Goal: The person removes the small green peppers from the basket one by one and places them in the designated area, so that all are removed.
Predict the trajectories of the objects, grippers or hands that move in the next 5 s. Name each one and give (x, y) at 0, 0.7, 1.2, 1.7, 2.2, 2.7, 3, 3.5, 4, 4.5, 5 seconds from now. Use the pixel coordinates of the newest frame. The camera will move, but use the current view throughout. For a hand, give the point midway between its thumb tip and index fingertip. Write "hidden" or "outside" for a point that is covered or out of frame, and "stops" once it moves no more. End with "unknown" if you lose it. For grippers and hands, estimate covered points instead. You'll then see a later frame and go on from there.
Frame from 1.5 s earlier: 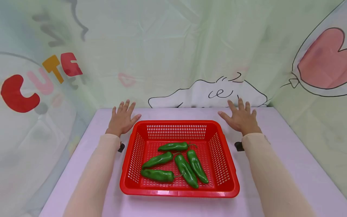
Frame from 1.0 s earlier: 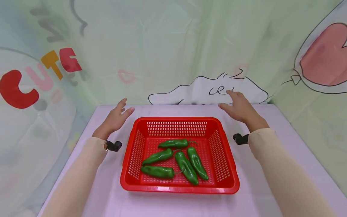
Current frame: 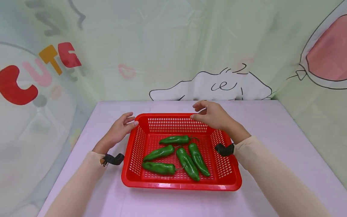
green pepper: (176, 140) (176, 140) (176, 140) (174, 140) (174, 140) (173, 139) (173, 136) (176, 128) (182, 123) (187, 119) (195, 115)
left hand: (144, 118) (147, 123) (148, 125) stops
right hand: (200, 112) (188, 128) (186, 134) (186, 138) (186, 142) (186, 141) (186, 139) (189, 132) (195, 127) (200, 124) (208, 120)

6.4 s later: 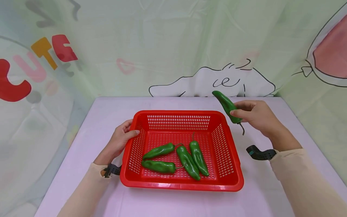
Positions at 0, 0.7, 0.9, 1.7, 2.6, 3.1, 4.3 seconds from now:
green pepper: hidden (235, 111) (236, 112) (237, 120) (234, 127) (234, 129) (234, 131)

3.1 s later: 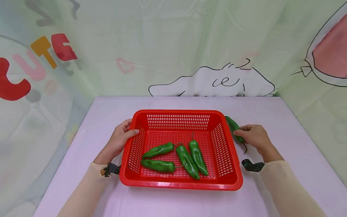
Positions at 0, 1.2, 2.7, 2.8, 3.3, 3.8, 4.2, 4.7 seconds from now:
green pepper: (234, 128) (227, 131) stops
right hand: (245, 130) (243, 128) (219, 118) (216, 121) (204, 133) (201, 141) (201, 147) (201, 152)

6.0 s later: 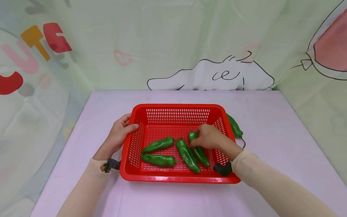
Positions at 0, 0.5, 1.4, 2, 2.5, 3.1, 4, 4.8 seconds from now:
green pepper: (198, 149) (198, 146) (204, 139) (211, 135) (219, 130) (230, 125) (247, 119) (248, 118)
right hand: (201, 142) (201, 136) (207, 128) (214, 123) (222, 118) (233, 112) (251, 106) (254, 107)

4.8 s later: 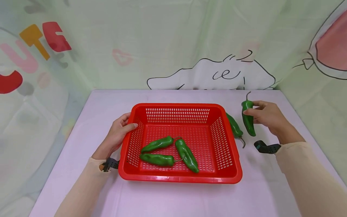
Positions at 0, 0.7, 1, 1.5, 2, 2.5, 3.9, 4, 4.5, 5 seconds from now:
green pepper: (248, 118) (247, 123) (246, 125) (245, 126) (244, 127) (239, 126) stops
right hand: (254, 107) (252, 113) (252, 115) (252, 117) (251, 116) (250, 105) (197, 124) (195, 126) (189, 136) (188, 142)

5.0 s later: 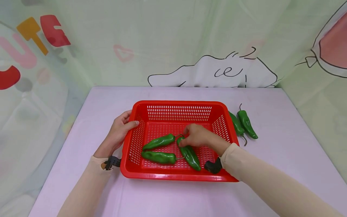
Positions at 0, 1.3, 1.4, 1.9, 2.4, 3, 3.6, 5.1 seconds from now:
green pepper: (189, 154) (192, 151) (193, 150) (198, 142) (206, 136) (224, 130) (245, 125) (262, 121)
right hand: (189, 141) (193, 142) (193, 140) (199, 131) (207, 124) (226, 116) (249, 111) (268, 109)

